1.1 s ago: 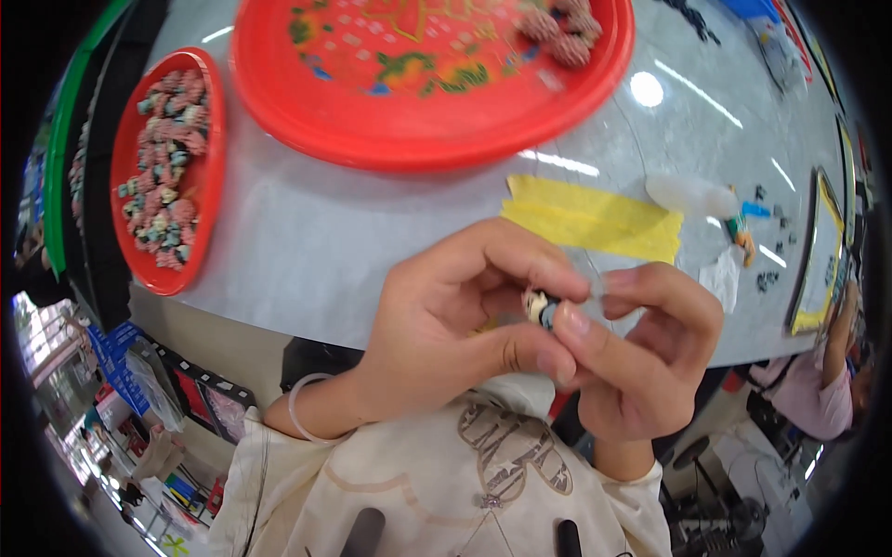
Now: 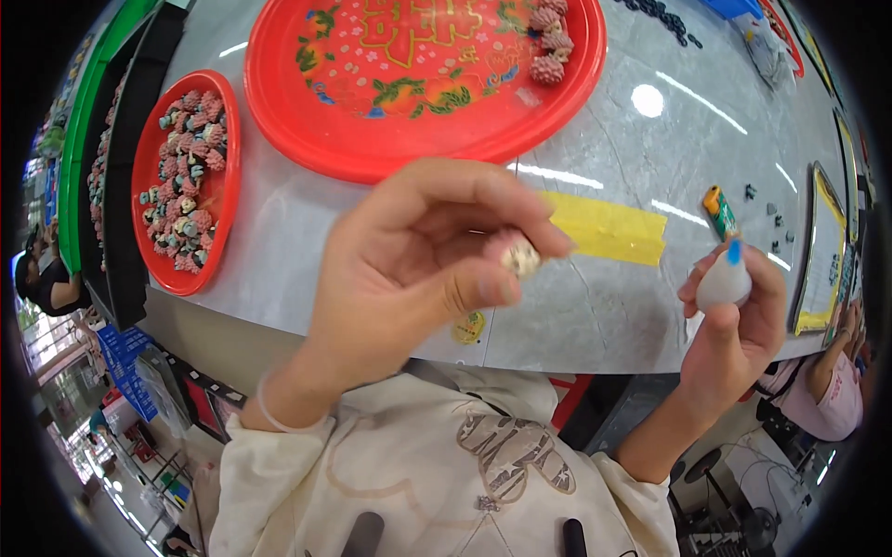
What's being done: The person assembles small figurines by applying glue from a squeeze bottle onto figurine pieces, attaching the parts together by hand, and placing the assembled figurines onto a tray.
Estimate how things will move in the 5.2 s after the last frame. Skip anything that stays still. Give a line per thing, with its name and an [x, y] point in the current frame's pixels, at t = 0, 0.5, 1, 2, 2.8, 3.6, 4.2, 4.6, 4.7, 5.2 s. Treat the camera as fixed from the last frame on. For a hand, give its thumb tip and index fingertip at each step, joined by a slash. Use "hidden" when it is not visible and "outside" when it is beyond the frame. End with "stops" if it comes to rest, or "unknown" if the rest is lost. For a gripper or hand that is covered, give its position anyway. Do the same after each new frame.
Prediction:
figurine head with pink and black hair: [514, 255] [537, 285] [538, 292] [536, 290] [552, 304] [548, 313] [543, 308] [539, 306] [539, 302] [550, 309]
glue squeeze bottle with blue needle tip: [725, 281] [710, 315] [726, 338] [687, 396] [691, 180] stops
white tissue: [707, 287] [707, 287] [707, 287] [707, 287] [707, 287] [595, 286] [693, 317] stops
small blue-grey figurine body: hidden hidden hidden hidden hidden hidden hidden [784, 304] [731, 321] [590, 324]
left hand: [532, 286]/[528, 203] [535, 297]/[534, 247] [531, 302]/[528, 249] [533, 301]/[524, 252] [539, 326]/[535, 259] [541, 334]/[539, 270] [539, 325]/[522, 263] [528, 321]/[522, 264] [529, 317]/[527, 262] [551, 324]/[536, 260]
right hand: [730, 316]/[736, 248] [744, 369]/[730, 269] [746, 408]/[751, 306] [767, 393]/[788, 330] [717, 286]/[736, 268] [584, 352]/[585, 330] [765, 317]/[772, 303] [790, 309]/[792, 294] [748, 334]/[747, 305] [571, 366]/[615, 324]

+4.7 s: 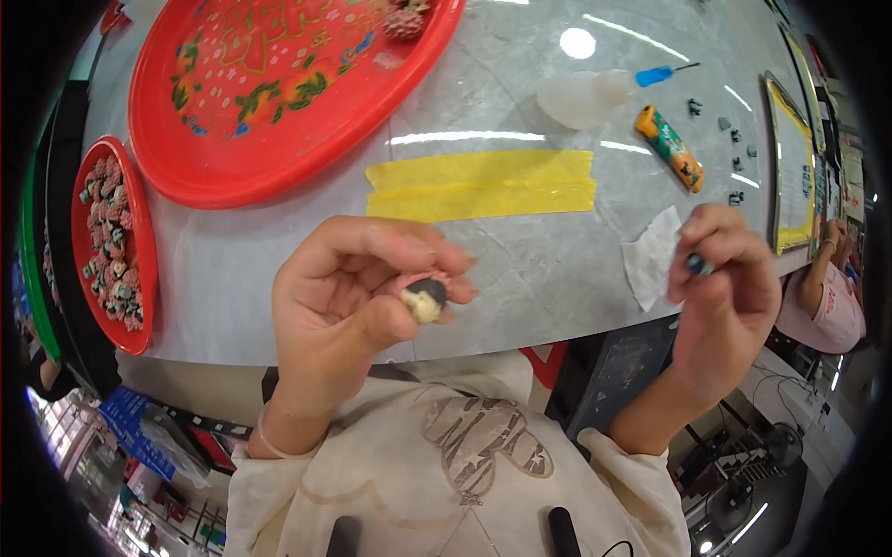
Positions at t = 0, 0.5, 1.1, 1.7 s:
figurine head with pink and black hair: [422, 297] [431, 305] [454, 315] [246, 289]
small blue-grey figurine body: [697, 265] [492, 311] [475, 317] [266, 318]
left hand: [402, 322]/[407, 250] [421, 329]/[415, 246] [456, 346]/[428, 294] [229, 340]/[243, 213]
right hand: [722, 279]/[716, 242] [480, 366]/[522, 307] [457, 351]/[502, 309] [566, 360]/[581, 310]

